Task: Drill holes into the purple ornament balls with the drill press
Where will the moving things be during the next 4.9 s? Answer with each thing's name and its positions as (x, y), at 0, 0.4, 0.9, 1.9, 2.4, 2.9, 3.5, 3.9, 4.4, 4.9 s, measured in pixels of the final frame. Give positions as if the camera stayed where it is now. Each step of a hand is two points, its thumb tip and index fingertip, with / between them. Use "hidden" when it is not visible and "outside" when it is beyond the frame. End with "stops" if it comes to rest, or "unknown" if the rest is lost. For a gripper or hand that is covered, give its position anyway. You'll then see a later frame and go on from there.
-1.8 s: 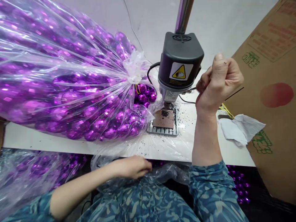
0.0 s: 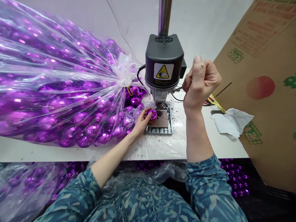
drill press feed lever: (180, 88) (180, 88) (180, 88) (176, 92) (176, 94) (177, 88) stops
purple ornament ball: (152, 115) (155, 113) (158, 115) (158, 115) (158, 115) (157, 115) hidden hidden hidden hidden
left hand: (153, 112)/(151, 108) (156, 115)/(154, 109) (162, 119)/(158, 111) (162, 120)/(157, 111) (162, 120)/(157, 111) (161, 119)/(156, 111) (135, 179)/(145, 171) (138, 108)/(144, 106) (140, 101)/(143, 100) (146, 110)/(154, 113)
right hand: (202, 52)/(196, 81) (204, 53)/(196, 81) (201, 55)/(197, 82) (195, 84)/(193, 104) (188, 100)/(189, 112) (198, 49)/(197, 80) (198, 47)/(196, 75) (199, 48)/(195, 76) (202, 47)/(196, 77) (201, 51)/(195, 79)

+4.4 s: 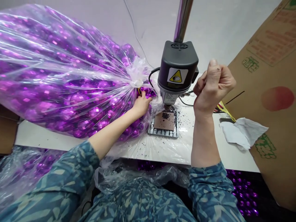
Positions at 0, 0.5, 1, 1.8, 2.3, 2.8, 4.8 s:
purple ornament ball: hidden (159, 119) (157, 118) (163, 116) (165, 118) (165, 117) hidden
left hand: (148, 102)/(151, 101) (154, 111)/(162, 115) (160, 115)/(156, 111) (165, 122)/(162, 113) (168, 122)/(162, 114) (168, 122)/(162, 115) unknown
right hand: (218, 55)/(208, 83) (216, 59)/(207, 84) (215, 62)/(208, 86) (216, 65)/(209, 86) (215, 65)/(209, 88) (206, 94)/(203, 112) (214, 64)/(208, 89)

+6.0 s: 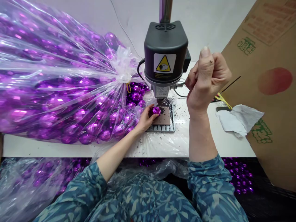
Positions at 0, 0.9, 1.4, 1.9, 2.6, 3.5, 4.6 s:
drill press feed lever: (183, 83) (181, 84) (181, 87) (182, 90) (182, 83) stops
purple ornament ball: (156, 111) (159, 112) (160, 112) (159, 112) (159, 158) hidden hidden
left hand: (158, 114)/(155, 105) (164, 118)/(158, 108) (164, 118)/(158, 109) (164, 118)/(158, 109) (159, 167)/(165, 156) (144, 104)/(147, 105) (155, 113)/(151, 109)
right hand: (205, 49)/(201, 78) (204, 61)/(199, 89) (198, 86)/(196, 104) (189, 97)/(191, 111) (203, 40)/(202, 69) (206, 41)/(201, 74) (207, 46)/(201, 75)

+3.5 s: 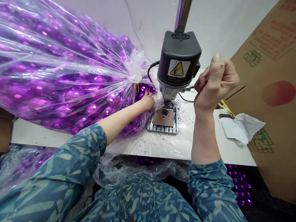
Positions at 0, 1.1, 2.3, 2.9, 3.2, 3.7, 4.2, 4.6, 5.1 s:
drill press feed lever: (191, 88) (192, 89) (190, 89) (189, 92) (189, 94) (191, 85) stops
purple ornament ball: hidden (159, 115) (164, 114) (165, 113) (164, 114) (162, 121) hidden hidden hidden
left hand: (149, 104)/(152, 106) (160, 115)/(156, 110) (167, 119)/(162, 110) (167, 118)/(163, 110) (167, 119)/(163, 110) (166, 128)/(164, 120) unknown
right hand: (218, 54)/(210, 81) (219, 58)/(210, 82) (218, 65)/(208, 90) (206, 91)/(203, 107) (200, 102)/(197, 113) (221, 32)/(216, 71) (217, 46)/(213, 73) (219, 44)/(212, 75) (230, 42)/(211, 76)

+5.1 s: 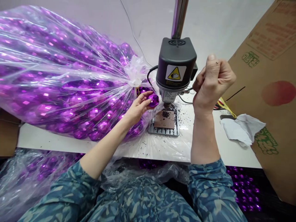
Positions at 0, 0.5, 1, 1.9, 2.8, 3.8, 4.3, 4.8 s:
drill press feed lever: (190, 89) (190, 90) (191, 91) (191, 91) (187, 95) (189, 90) stops
purple ornament ball: (153, 100) (162, 122) (156, 116) (165, 117) (165, 116) (162, 131) hidden hidden
left hand: (152, 99)/(154, 93) (158, 116)/(162, 118) (160, 115)/(156, 113) (168, 121)/(164, 112) (168, 121)/(163, 113) (164, 137)/(165, 129) (146, 181)/(159, 178) (150, 104)/(151, 101)
right hand: (223, 47)/(208, 78) (216, 51)/(208, 80) (224, 56)/(208, 82) (217, 59)/(208, 85) (201, 97)/(200, 112) (220, 53)/(211, 78) (219, 52)/(210, 78) (216, 52)/(208, 82)

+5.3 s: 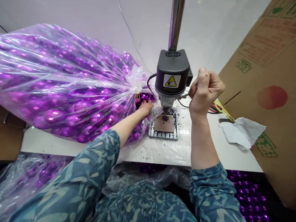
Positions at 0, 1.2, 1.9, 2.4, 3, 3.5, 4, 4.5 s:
purple ornament ball: hidden (160, 119) (164, 120) (164, 120) (164, 120) (151, 172) hidden hidden
left hand: (147, 111)/(152, 107) (162, 120)/(159, 114) (167, 125)/(162, 116) (167, 125)/(161, 116) (167, 125)/(162, 116) (152, 186)/(162, 180) (153, 107)/(154, 107) (159, 109)/(157, 101)
right hand: (204, 66)/(199, 89) (205, 68)/(200, 88) (203, 73)/(200, 93) (198, 97)/(197, 113) (202, 65)/(202, 91) (203, 50)/(202, 79) (208, 53)/(203, 81) (211, 55)/(202, 82)

